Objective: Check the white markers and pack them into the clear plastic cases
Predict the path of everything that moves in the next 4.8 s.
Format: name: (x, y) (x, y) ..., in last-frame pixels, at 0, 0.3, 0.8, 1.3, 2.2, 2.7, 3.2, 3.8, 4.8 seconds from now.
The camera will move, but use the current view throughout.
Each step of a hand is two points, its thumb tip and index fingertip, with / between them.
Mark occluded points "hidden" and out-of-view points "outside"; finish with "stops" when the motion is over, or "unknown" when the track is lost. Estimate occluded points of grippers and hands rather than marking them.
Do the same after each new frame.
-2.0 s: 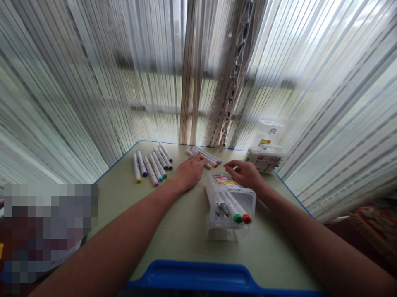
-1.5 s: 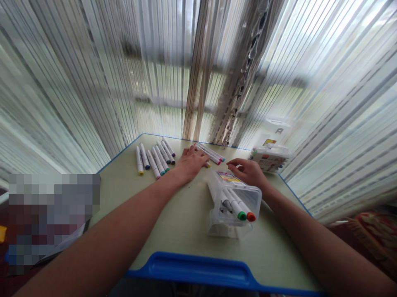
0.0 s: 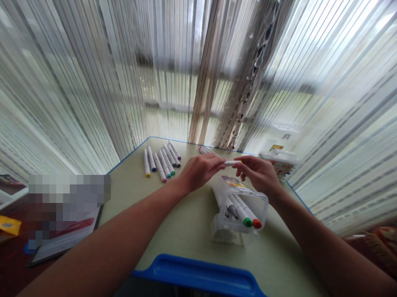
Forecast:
white marker with yellow ends: (226, 163) (229, 162) (228, 165) (228, 164) (228, 164) (228, 163) (226, 158) (227, 159) (230, 156)
left hand: (224, 168)/(227, 162) (220, 161)/(219, 165) (222, 163)/(219, 167) (217, 161)/(218, 169) unknown
right hand: (236, 165)/(234, 162) (245, 157)/(244, 160) (237, 164)/(237, 164) (242, 158)/(237, 163) (241, 159)/(238, 164) (239, 161)/(238, 164) (245, 158)/(240, 158) (243, 159)/(242, 159) (249, 158)/(243, 156)

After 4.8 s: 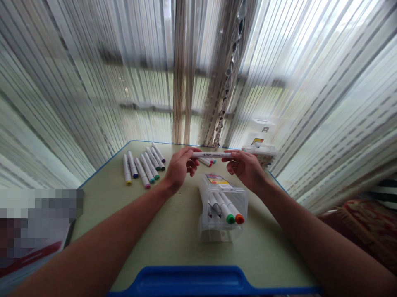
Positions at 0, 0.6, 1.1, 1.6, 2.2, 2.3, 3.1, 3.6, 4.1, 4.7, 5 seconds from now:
left hand: (194, 152)/(201, 153) (203, 157)/(204, 155) (207, 158)/(205, 158) (201, 154)/(204, 155) (205, 156)/(204, 158) (203, 155)/(204, 158) (207, 159)/(204, 156) (202, 153)/(205, 155) (202, 155)/(202, 153) (199, 154)/(201, 154) (205, 159)/(203, 159)
right hand: (231, 154)/(225, 153) (229, 156)/(226, 153) (226, 157)/(225, 154) (230, 153)/(224, 153) (225, 158)/(225, 159) (226, 157)/(225, 159) (225, 163)/(223, 155) (228, 155)/(224, 153) (228, 155)/(225, 153) (231, 156)/(227, 152) (227, 158)/(227, 156)

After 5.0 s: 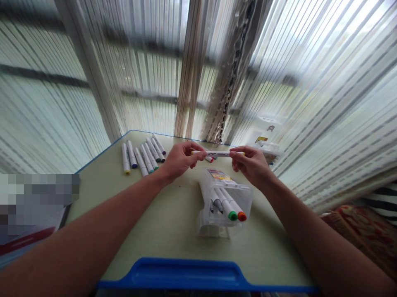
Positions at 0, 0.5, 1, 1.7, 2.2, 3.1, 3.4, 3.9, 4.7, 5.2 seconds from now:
left hand: (208, 153)/(205, 154) (194, 143)/(203, 143) (196, 143)/(202, 143) (211, 157)/(205, 154) (202, 145)/(206, 148) (209, 154)/(207, 156) (205, 150)/(206, 151) (209, 154)/(206, 154) (198, 146)/(204, 146) (208, 153)/(205, 153)
right hand: (231, 154)/(230, 152) (242, 148)/(231, 145) (237, 151)/(232, 143) (226, 156)/(226, 155) (236, 149)/(228, 148) (230, 153)/(229, 152) (232, 150)/(228, 151) (228, 156)/(227, 154) (239, 151)/(228, 148) (229, 155)/(227, 153)

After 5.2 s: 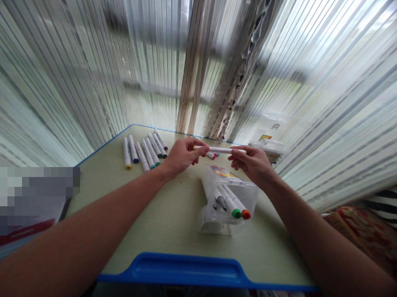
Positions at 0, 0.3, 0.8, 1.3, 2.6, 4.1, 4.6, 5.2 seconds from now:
left hand: (211, 149)/(208, 150) (204, 141)/(207, 143) (212, 148)/(208, 152) (198, 140)/(206, 142) (206, 148)/(206, 150) (211, 150)/(208, 151) (202, 143)/(206, 146) (212, 152)/(208, 154)
right hand: (232, 151)/(230, 149) (241, 144)/(232, 144) (234, 150)/(232, 152) (242, 143)/(232, 144) (234, 150)/(231, 149) (233, 151)/(231, 149) (239, 146)/(232, 145) (233, 151)/(231, 151)

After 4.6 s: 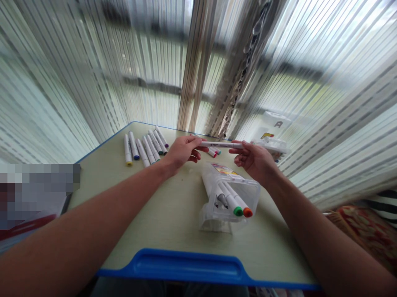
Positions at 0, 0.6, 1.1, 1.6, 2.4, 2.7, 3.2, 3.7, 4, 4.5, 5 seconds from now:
left hand: (204, 140)/(208, 143) (213, 149)/(210, 151) (202, 138)/(207, 144) (213, 151)/(211, 152) (212, 149)/(210, 151) (202, 141)/(208, 144) (206, 141)/(203, 145) (213, 146)/(208, 141) (211, 143)/(208, 143) (213, 144)/(211, 147) (213, 150)/(211, 145)
right hand: (241, 143)/(233, 143) (234, 149)/(233, 149) (241, 142)/(234, 142) (233, 150)/(232, 150) (234, 149)/(234, 149) (239, 143)/(232, 144) (236, 145)/(234, 145) (232, 149)/(231, 148) (235, 147)/(235, 149) (234, 150)/(231, 147) (231, 152)/(229, 148)

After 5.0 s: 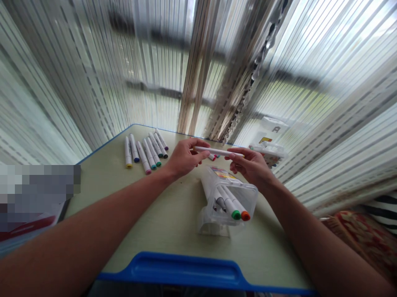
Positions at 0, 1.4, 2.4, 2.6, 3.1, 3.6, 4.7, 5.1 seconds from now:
white marker with yellow ends: (218, 152) (220, 153) (221, 150) (220, 150) (224, 151) (226, 159) (221, 156) (222, 153)
left hand: (212, 154)/(211, 149) (213, 152)/(212, 154) (212, 149)/(211, 150) (210, 147)/(209, 148) (226, 154)/(222, 146) (233, 167)/(234, 155) (207, 162)/(204, 157) (207, 160)/(204, 156)
right hand: (230, 157)/(228, 152) (232, 152)/(229, 157) (235, 151)/(232, 151) (235, 152)/(232, 149) (228, 162)/(223, 155) (225, 165)/(219, 158) (232, 165)/(228, 153) (234, 158)/(229, 150)

